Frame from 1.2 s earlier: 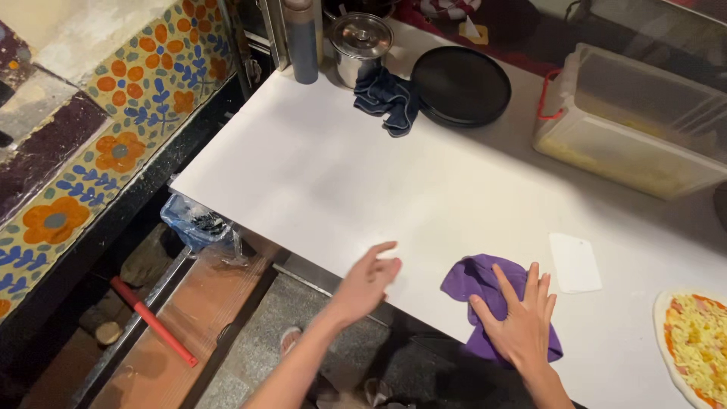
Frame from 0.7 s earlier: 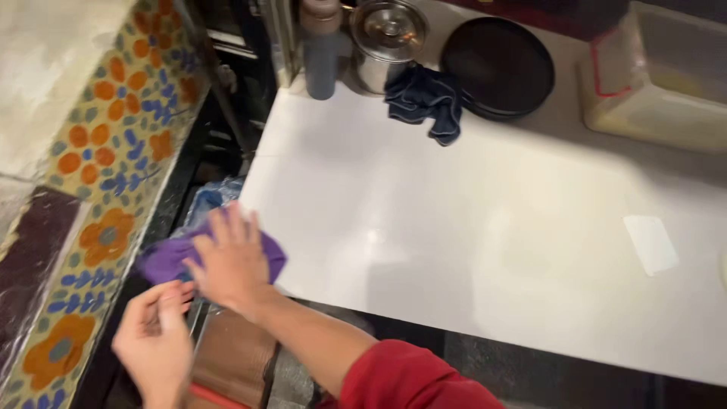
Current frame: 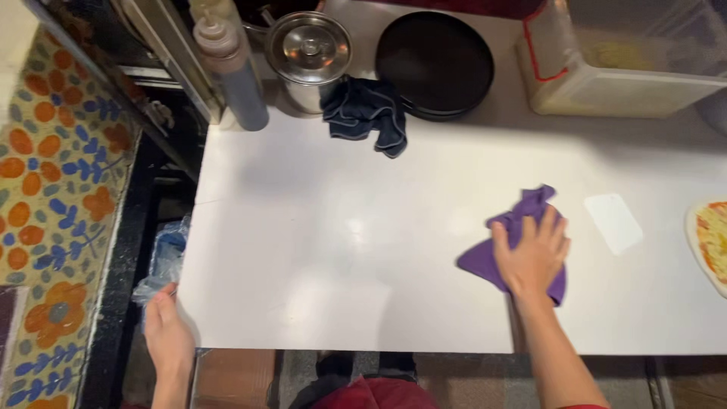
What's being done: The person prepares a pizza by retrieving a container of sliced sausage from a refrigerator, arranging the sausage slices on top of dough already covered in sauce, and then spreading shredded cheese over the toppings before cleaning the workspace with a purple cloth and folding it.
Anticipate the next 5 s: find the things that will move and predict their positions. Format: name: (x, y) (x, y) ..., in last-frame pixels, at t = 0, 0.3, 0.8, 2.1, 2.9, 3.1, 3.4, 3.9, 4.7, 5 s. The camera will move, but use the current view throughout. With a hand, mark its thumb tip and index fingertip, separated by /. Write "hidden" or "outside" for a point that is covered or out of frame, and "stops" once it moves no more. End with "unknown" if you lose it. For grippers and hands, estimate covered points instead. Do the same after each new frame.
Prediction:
purple cloth: (519, 247) (200, 257) (330, 253) (234, 323) (385, 308) (400, 261) (392, 279) (385, 274) (407, 265) (416, 249)
left hand: (159, 298)/(173, 289) (140, 310)/(157, 304) outside (271, 331)/(200, 260) (200, 270)/(157, 274) (178, 241)/(110, 240) (302, 337)/(283, 321) (314, 259)/(304, 259) (335, 308)/(331, 308) (363, 227)/(356, 211)
right hand: (491, 229)/(519, 220) (173, 260)/(191, 235) (393, 224)/(405, 210) (278, 355)/(283, 317) (491, 187)/(477, 192) (558, 173)/(550, 171) (485, 302)/(495, 291) (430, 237)/(436, 234) (471, 305)/(465, 301) (461, 227)/(458, 212)

